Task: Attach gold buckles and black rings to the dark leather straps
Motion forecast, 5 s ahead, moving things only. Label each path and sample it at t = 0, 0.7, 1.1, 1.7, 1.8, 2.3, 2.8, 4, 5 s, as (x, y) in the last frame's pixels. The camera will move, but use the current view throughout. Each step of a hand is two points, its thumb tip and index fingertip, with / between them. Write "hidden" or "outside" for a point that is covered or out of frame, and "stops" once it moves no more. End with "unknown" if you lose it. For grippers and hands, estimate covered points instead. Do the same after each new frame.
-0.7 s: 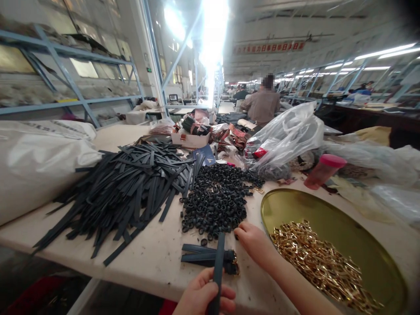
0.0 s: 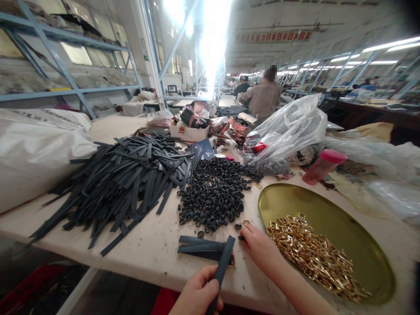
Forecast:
dark leather strap: (222, 270) (217, 296) (184, 281) (159, 273) (156, 274) (175, 266) outside (228, 279) (230, 291)
black ring: (241, 237) (244, 267) (217, 268) (181, 269) (184, 273) (206, 305) (254, 302) (247, 270) (239, 283)
left hand: (222, 280)/(225, 273) (224, 295)/(224, 276) (190, 268)/(189, 259) (161, 260)/(160, 252) (156, 259)/(154, 252) (171, 255)/(168, 253) (228, 314)/outside (231, 284)/(234, 296) unknown
right hand: (247, 239)/(240, 240) (245, 262)/(245, 259) (237, 267)/(234, 267) (192, 277)/(181, 274) (187, 272)/(179, 273) (204, 312)/(214, 311) (250, 312)/(259, 310) (251, 266)/(248, 263) (240, 287)/(238, 281)

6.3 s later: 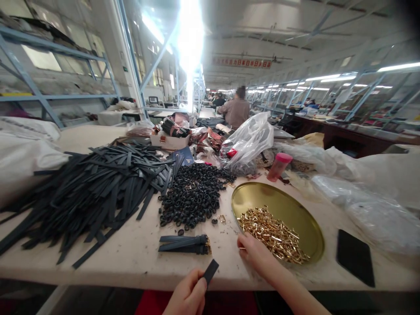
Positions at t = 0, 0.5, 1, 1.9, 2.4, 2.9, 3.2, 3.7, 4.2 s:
dark leather strap: (207, 277) (201, 267) (198, 264) (206, 280) (207, 277) (208, 271) (209, 278) (214, 274) hidden
gold buckle: (240, 249) (211, 263) (209, 269) (211, 271) (207, 284) (205, 276) (202, 276) hidden hidden
left hand: (209, 276)/(208, 288) (208, 269)/(209, 273) (203, 269)/(206, 272) (210, 284)/(211, 294) (210, 280)/(207, 293) (210, 274)/(208, 286) (208, 278)/(205, 291) (212, 284)/(206, 281) unknown
right hand: (244, 250)/(239, 250) (212, 261)/(209, 258) (206, 278)/(201, 259) (213, 269)/(214, 268) (210, 269)/(209, 281) (211, 264)/(210, 279) (209, 277)/(210, 286) (206, 280)/(215, 284) (214, 226)/(214, 233)

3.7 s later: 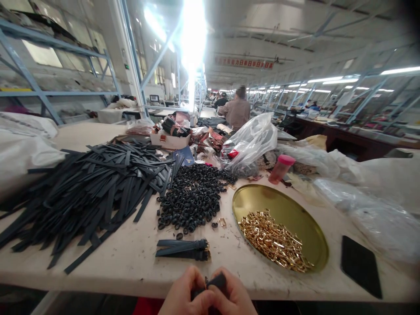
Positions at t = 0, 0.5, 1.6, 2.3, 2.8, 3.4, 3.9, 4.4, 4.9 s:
dark leather strap: (214, 284) hidden (200, 286) (196, 281) (197, 291) (203, 312) outside (206, 314) outside
gold buckle: hidden hidden hidden hidden (206, 281) (223, 293) outside (226, 311) outside
black ring: (214, 225) (214, 225) (209, 274) (205, 276) hidden hidden hidden hidden hidden
right hand: (206, 291)/(214, 295) (214, 231)/(213, 238) (210, 274)/(210, 272) (218, 261)/(209, 275) (207, 287)/(205, 286) (213, 288)/(216, 301) (211, 314)/outside (212, 306)/(210, 314) (214, 314)/outside

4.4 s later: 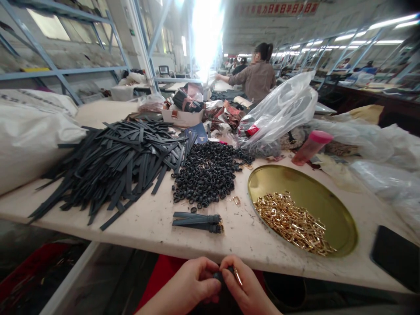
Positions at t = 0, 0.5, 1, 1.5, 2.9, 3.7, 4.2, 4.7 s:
dark leather strap: (219, 277) (223, 286) (223, 291) (223, 275) (221, 293) (227, 275) (223, 276) (221, 301)
gold buckle: (238, 277) (240, 284) (236, 281) (237, 277) (240, 285) (242, 278) (241, 283) (241, 288)
left hand: (219, 291)/(224, 281) (218, 292)/(222, 302) (219, 294)/(223, 306) (218, 285)/(221, 294) (216, 291)/(215, 311) (224, 277)/(221, 296) (217, 287)/(219, 300) (219, 297)/outside
right hand: (224, 271)/(222, 277) (226, 279)/(224, 285) (226, 284)/(221, 282) (226, 278)/(220, 274) (228, 283)/(224, 283) (231, 279)/(226, 280) (227, 280)/(219, 275) (229, 284)/(219, 272)

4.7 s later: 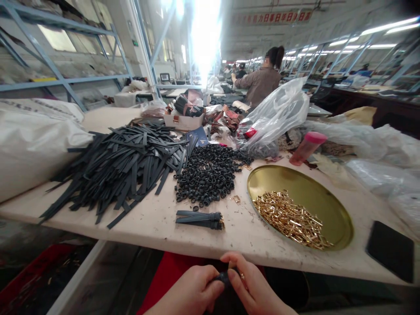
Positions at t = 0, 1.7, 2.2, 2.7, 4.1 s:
dark leather strap: (221, 278) hidden (204, 220) stops
dark leather strap: (163, 180) (161, 174) (199, 223) (198, 229) (211, 246)
left hand: (220, 283)/(219, 301) (164, 182)/(162, 179) (180, 228)/(180, 231) (206, 225)/(207, 231) (217, 240)/(222, 239)

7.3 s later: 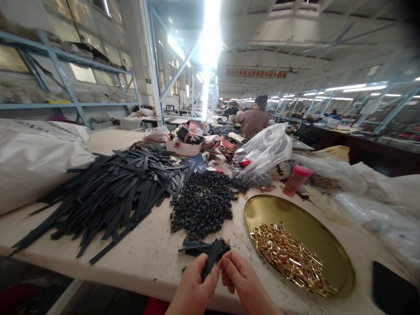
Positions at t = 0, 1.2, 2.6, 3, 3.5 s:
dark leather strap: (210, 261) (209, 263) (209, 270) (204, 271) (210, 274)
gold buckle: (219, 261) (218, 266) (219, 271) (219, 276) (217, 278)
left hand: (219, 267)/(214, 277) (218, 265)/(215, 277) (216, 274)/(215, 277) (218, 274)/(211, 285) (216, 279)/(214, 287)
right hand: (222, 257)/(222, 272) (221, 263)/(218, 275) (216, 277)/(211, 271) (219, 284)/(213, 270) (221, 284)/(218, 289)

